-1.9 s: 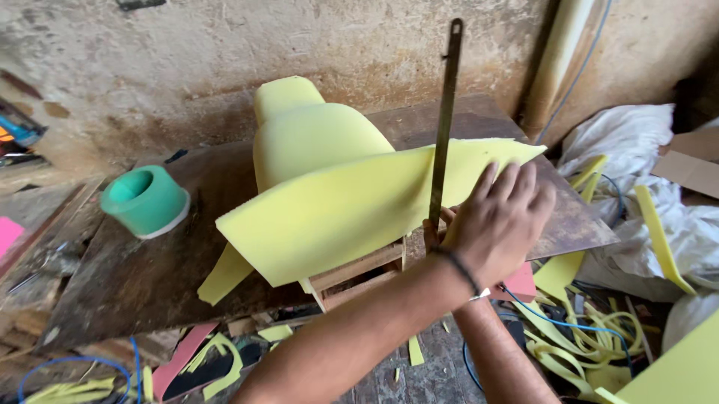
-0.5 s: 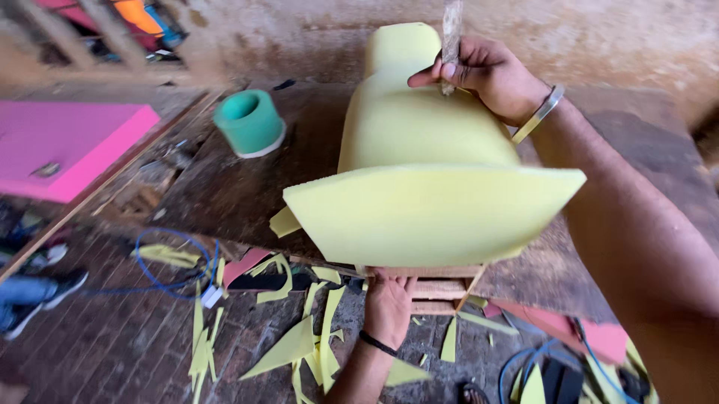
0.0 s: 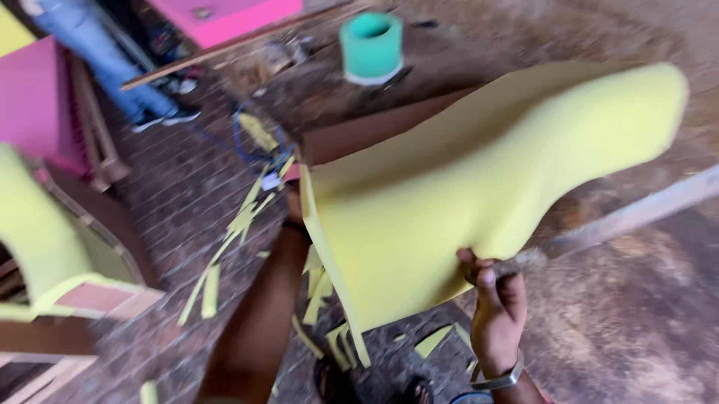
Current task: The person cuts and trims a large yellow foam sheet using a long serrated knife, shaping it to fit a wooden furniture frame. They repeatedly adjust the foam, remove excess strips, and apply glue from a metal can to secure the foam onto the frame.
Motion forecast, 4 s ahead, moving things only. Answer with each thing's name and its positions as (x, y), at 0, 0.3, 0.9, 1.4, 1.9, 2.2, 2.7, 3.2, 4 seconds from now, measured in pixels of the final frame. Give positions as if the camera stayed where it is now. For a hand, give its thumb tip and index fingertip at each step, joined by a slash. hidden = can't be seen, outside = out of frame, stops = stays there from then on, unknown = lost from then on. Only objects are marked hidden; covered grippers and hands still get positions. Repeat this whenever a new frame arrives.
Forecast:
long metal blade knife: (618, 222) (501, 238) (433, 240) (373, 257) (355, 248) (354, 248) (337, 252) (351, 263) (355, 280)
wooden armrest frame covered in yellow foam: (472, 191) (439, 191) (398, 201) (373, 197) stops
long angled yellow foam offcut: hidden (305, 301) (305, 301) (305, 301) (296, 305) (294, 312) (293, 312) (290, 307) (283, 303)
left hand: (302, 166)/(332, 162) (304, 193)/(326, 196) (298, 260)/(310, 248) (285, 248)/(299, 253) (294, 241)/(287, 242) (286, 241)/(282, 240) (282, 240)/(279, 239) (277, 238)/(274, 238) (245, 246)/(242, 245)
right hand: (485, 270)/(481, 265) (434, 317)/(429, 313) (417, 318)/(407, 312) (437, 271)/(426, 265) (403, 249)/(393, 242) (398, 250)/(388, 244) (386, 251)/(377, 248) (393, 259)/(383, 258) (394, 277)/(382, 267)

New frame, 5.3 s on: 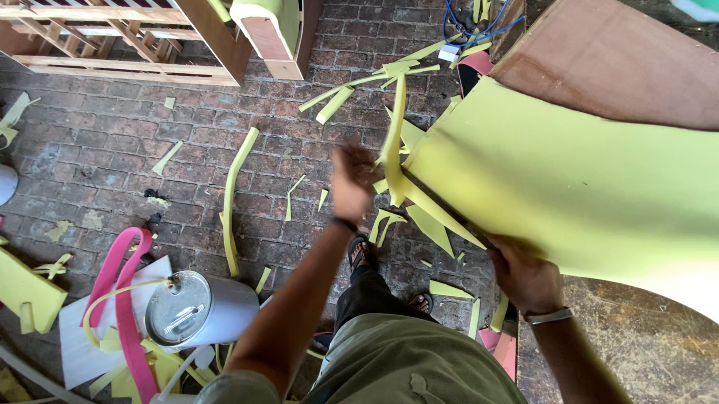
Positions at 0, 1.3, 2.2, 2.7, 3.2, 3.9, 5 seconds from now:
long metal blade knife: (444, 208) (426, 206) (438, 217) (490, 198) (558, 172) outside outside
wooden armrest frame covered in yellow foam: (584, 157) (584, 157) (584, 157) (584, 157) (626, 128) outside outside
long angled yellow foam offcut: (391, 157) (377, 152) (353, 162) (373, 158) hidden hidden hidden
C-shaped yellow foam offcut: hidden hidden hidden hidden (421, 165) outside outside
left hand: (365, 151)/(364, 144) (384, 179)/(375, 184) (362, 187)/(356, 187) (374, 210)/(386, 186) (418, 152)/(435, 172) outside outside
right hand: (492, 254)/(493, 238) (454, 242)/(457, 238) (469, 247)/(472, 249) (526, 274)/(525, 263) (629, 253)/(627, 249) outside outside

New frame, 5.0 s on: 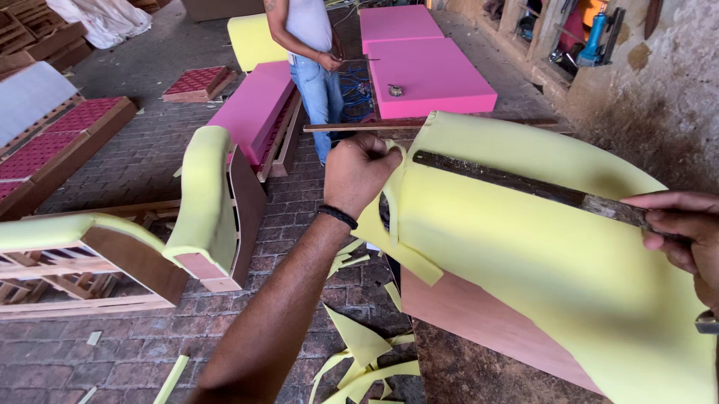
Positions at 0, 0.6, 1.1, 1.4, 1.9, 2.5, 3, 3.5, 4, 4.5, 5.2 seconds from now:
long metal blade knife: (528, 186) (486, 200) (500, 231) (482, 239) (453, 245) (456, 254) (455, 267) (441, 264) (421, 241) (463, 322) (480, 380)
C-shaped yellow foam offcut: (376, 224) (383, 229) (376, 219) (373, 218) (360, 227) (343, 240) (324, 287) (222, 386) stops
left hand: (398, 154)/(384, 162) (390, 150)/(379, 156) (372, 160)/(364, 165) (359, 176)/(354, 180) (338, 207)/(336, 210) (319, 231)/(317, 234) (316, 301)/(313, 307) (380, 269)/(368, 249) (398, 246)/(394, 240) (374, 280)/(360, 246) (387, 214)/(383, 173)
right hand: (649, 216)/(619, 203) (578, 233)/(564, 218) (594, 263)/(573, 244) (576, 283)/(566, 260) (534, 288)/(525, 275) (540, 298)/(535, 285) (532, 315)/(528, 299) (521, 316)/(520, 311) (485, 290)/(487, 278) (522, 391)/(516, 383) outside

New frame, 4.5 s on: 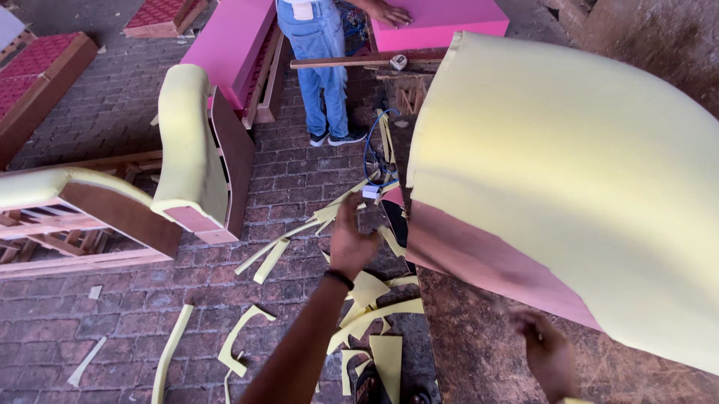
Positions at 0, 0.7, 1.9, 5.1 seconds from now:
long metal blade knife: (466, 264) (479, 315) (645, 43) (366, 208)
wooden armrest frame covered in yellow foam: (562, 191) (562, 191) (602, 212) (430, 271)
left hand: (380, 226)/(363, 192) (402, 154)/(394, 107) (423, 68)/(469, 77) (326, 287)/(345, 282)
right hand: (522, 325)/(516, 317) (532, 355)/(530, 351) (689, 147)/(678, 142) (422, 226)/(470, 198)

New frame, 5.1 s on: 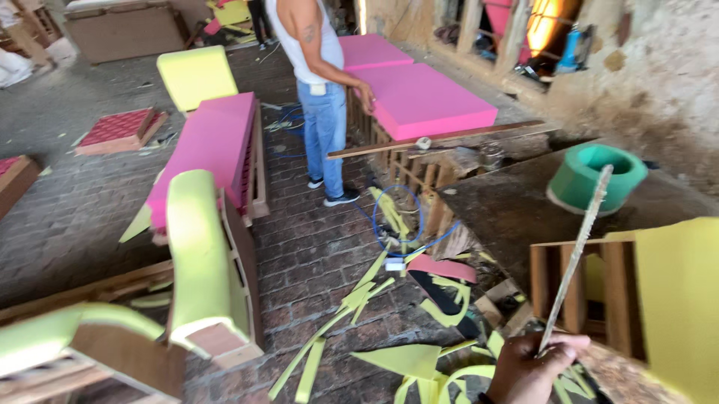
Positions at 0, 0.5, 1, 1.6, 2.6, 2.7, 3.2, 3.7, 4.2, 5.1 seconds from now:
long metal blade knife: (576, 258) (601, 332) (528, 396) outside (612, 327) (589, 323) (585, 322) (604, 329) (615, 333) (596, 325)
wooden armrest frame covered in yellow foam: (657, 303) outside outside outside outside stops
left hand: (568, 348)/(577, 338) outside outside outside (572, 394)/outside (562, 394)/outside (534, 383)/(506, 373) (568, 401)/(511, 364) (569, 392)/(506, 367) unknown
right hand: (716, 252)/(711, 225) outside outside outside outside/(640, 401) outside/(629, 403) (628, 401)/(617, 396) (641, 399)/(631, 396) (654, 403)/(642, 400) (639, 400)/(628, 396)

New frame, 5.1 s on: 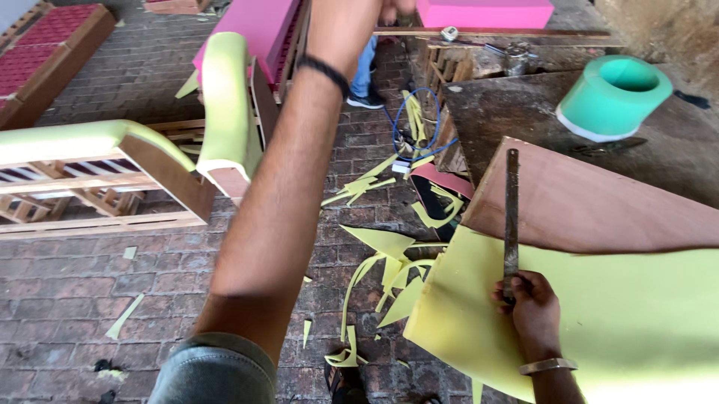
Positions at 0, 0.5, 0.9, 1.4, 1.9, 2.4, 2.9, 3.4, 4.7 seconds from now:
long metal blade knife: (511, 217) (513, 217) (507, 216) (499, 216) (494, 217) (484, 216) (439, 243) (434, 250) (430, 241)
right hand: (515, 279)/(510, 276) (513, 277)/(507, 275) (511, 281)/(506, 278) (506, 277)/(501, 274) (504, 276)/(499, 274) (503, 279)/(498, 276) (489, 284)/(486, 281) (487, 283)/(486, 279) (485, 278)/(482, 277)

